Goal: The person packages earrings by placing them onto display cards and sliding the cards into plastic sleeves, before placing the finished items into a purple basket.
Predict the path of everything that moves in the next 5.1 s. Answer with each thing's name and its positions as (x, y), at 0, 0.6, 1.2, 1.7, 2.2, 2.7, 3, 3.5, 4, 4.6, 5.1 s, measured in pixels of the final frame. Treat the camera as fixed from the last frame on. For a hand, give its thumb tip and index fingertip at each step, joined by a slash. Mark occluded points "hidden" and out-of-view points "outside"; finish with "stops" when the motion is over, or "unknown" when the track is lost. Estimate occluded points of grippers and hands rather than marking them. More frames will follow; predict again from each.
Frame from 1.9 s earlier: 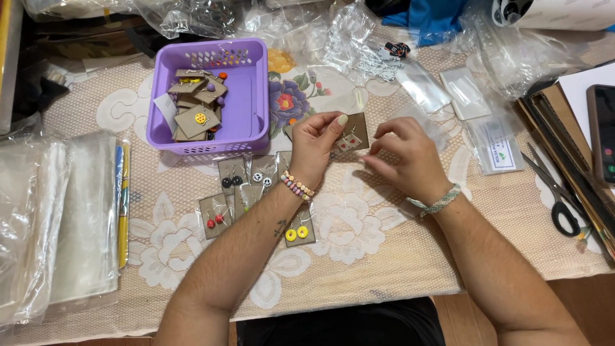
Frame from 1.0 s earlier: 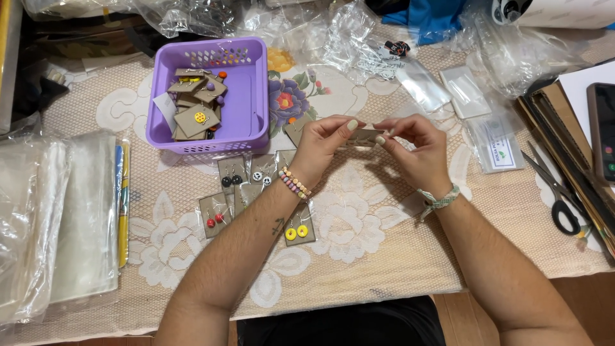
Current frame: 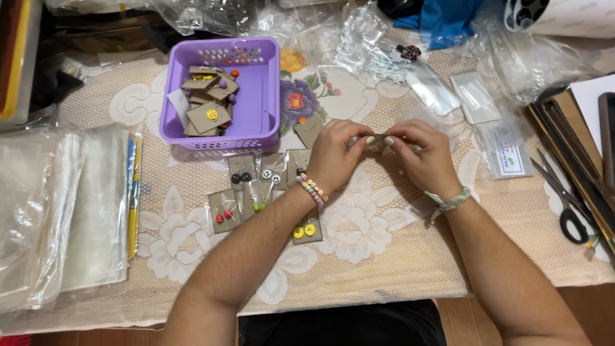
sleeved card with playing-card earrings: (377, 143) (337, 153) (203, 173) (210, 176) stops
card with orange earrings: (309, 130) (309, 130) (309, 130) (305, 132) (328, 164) (354, 177) (329, 157) (339, 156) stops
small clear plastic sleeve: hidden hidden hidden hidden hidden hidden hidden hidden hidden (444, 120) (355, 165)
left hand: (367, 139)/(372, 133) (326, 207)/(323, 215) (182, 167)/(184, 161) (193, 155)/(192, 151) (309, 176)/(306, 127) (354, 207)/(339, 128) (340, 174)/(319, 127) (323, 155)/(328, 145) (319, 156)/(325, 150) (323, 158)/(327, 152) (328, 153)/(330, 149)
right hand: (388, 137)/(385, 132) (347, 144)/(346, 136) (294, 128)/(287, 117) (310, 136)/(313, 116) (338, 155)/(336, 152) (358, 160)/(360, 160) (350, 168)/(349, 160) (351, 144)/(357, 156) (423, 128)/(449, 112) (442, 99)/(447, 92) (354, 154)/(358, 145)

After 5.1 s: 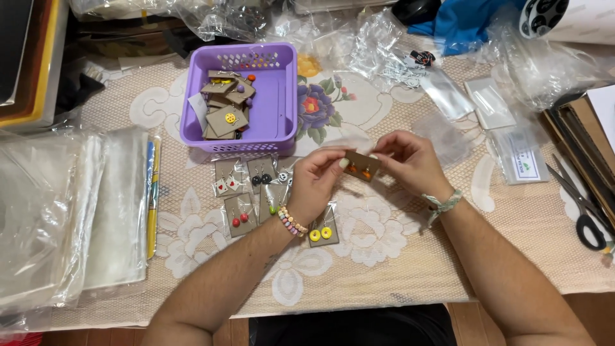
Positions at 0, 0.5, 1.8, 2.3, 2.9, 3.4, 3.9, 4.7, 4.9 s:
card with orange earrings: (360, 165) (363, 157) (368, 171) (375, 162) stops
small clear plastic sleeve: (373, 171) (350, 169) (334, 168) (325, 168) (333, 167) (354, 184) (361, 184) (359, 187) (360, 190)
left hand: (347, 159)/(349, 154) (343, 153)/(350, 147) (335, 153)/(330, 136) (323, 150)/(316, 149) (332, 157)/(328, 154) (349, 174)/(353, 174) (352, 178)/(357, 177) (349, 180)/(352, 178) (352, 184)/(351, 180)
right hand: (372, 160)/(376, 151) (362, 163)/(361, 158) (363, 176)/(360, 170) (446, 112)/(465, 89) (607, 121)/outside (371, 205)/(373, 149) (372, 182)/(369, 177) (371, 187)/(373, 185) (370, 190)/(379, 188)

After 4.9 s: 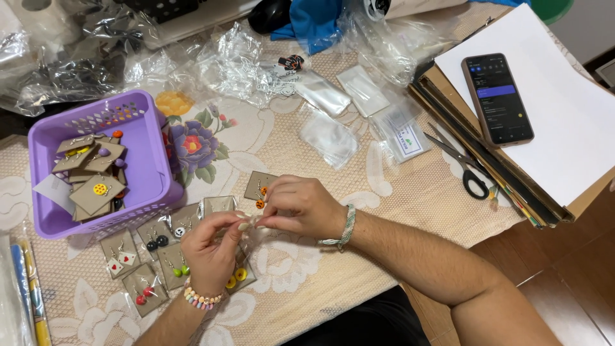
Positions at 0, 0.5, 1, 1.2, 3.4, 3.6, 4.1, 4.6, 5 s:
card with orange earrings: (260, 186) (260, 186) (266, 192) (266, 190) (244, 137) (176, 157) (178, 163) (107, 178) (6, 214)
small clear plastic sleeve: (251, 227) (217, 217) (229, 196) (250, 186) hidden hidden (197, 206) (163, 215) (101, 236)
left hand: (243, 222)/(242, 218) (207, 207)/(215, 198) (220, 182)/(228, 175) (234, 172)/(235, 163) unknown
right hand: (258, 225)/(269, 219) (278, 171)/(271, 154) (256, 179)/(256, 163) (246, 180)/(248, 163) (262, 145)/(253, 126) (265, 140)/(261, 118) (250, 150)/(243, 131) (478, 102)/(547, 59) (476, 110)/(539, 69)

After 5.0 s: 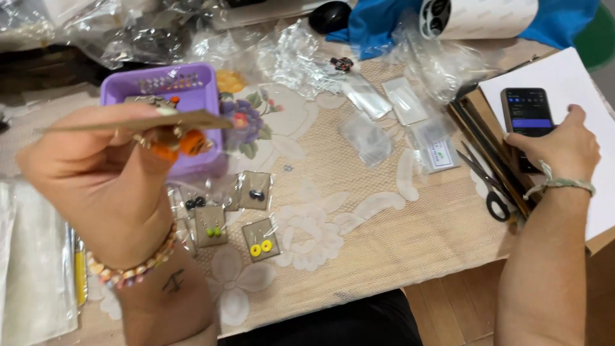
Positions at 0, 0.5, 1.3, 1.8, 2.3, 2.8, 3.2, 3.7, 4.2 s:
card with orange earrings: (149, 125) (125, 115) (311, 106) (308, 133) (317, 130) (319, 134) (328, 132) (311, 150) (317, 143)
small clear plastic sleeve: (197, 165) (168, 169) (312, 130) (305, 145) (301, 143) (303, 155) (314, 162) (304, 164) (307, 162)
black smartphone: (530, 130) (339, 220) (319, 248) stops
left hand: (164, 132)/(161, 109) (113, 138)/(114, 125) (290, 118)/(292, 107) (293, 139)/(293, 130) (290, 135)/(291, 129) (292, 141)/(297, 136) (302, 150)/(304, 144) (295, 147)/(297, 140) (299, 154)/(304, 141)
right hand: (508, 137)/(575, 109) (327, 247)/(354, 194) (332, 144)/(337, 98) (320, 133)/(321, 131) (324, 132)/(329, 125) (333, 134)/(349, 112) (341, 135)/(360, 115) (323, 149)/(334, 130) (328, 143)/(342, 123)

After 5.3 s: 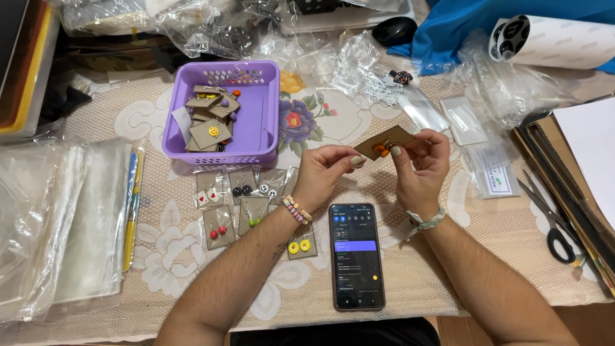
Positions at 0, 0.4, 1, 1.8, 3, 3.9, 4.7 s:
card with orange earrings: (384, 143) (378, 146) (388, 146) (389, 146) (369, 151) (364, 157) (363, 152)
left hand: (360, 156)/(362, 151) (357, 154)/(358, 148) (362, 159)/(361, 152) (363, 160)/(362, 153) (361, 157)/(360, 147) (367, 171)/(359, 139) (372, 175)/(355, 132)
right hand: (396, 144)/(419, 133) (394, 145)/(413, 133) (400, 147)/(424, 139) (400, 147)/(424, 140) (380, 151)/(396, 131) (369, 154)/(371, 140) (375, 153)/(380, 144)

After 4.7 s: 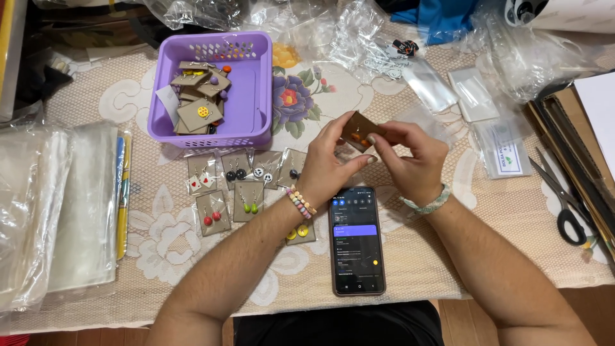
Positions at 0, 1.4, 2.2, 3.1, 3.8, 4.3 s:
card with orange earrings: (361, 132) (363, 146) (354, 147) (361, 135) (352, 129) (360, 136)
small clear plastic sleeve: (357, 146) (361, 154) (352, 155) (359, 140) (352, 134) (360, 139)
left hand: (371, 157)/(353, 110) (367, 167)/(370, 122) (354, 155)/(365, 117) (349, 129)/(348, 121) (333, 122)/(336, 117) (353, 135)/(349, 126)
right hand: (374, 133)/(380, 123) (362, 148)/(366, 142) (365, 142)/(367, 138) (361, 143)/(363, 129) (369, 139)/(371, 123) (366, 141)/(368, 128)

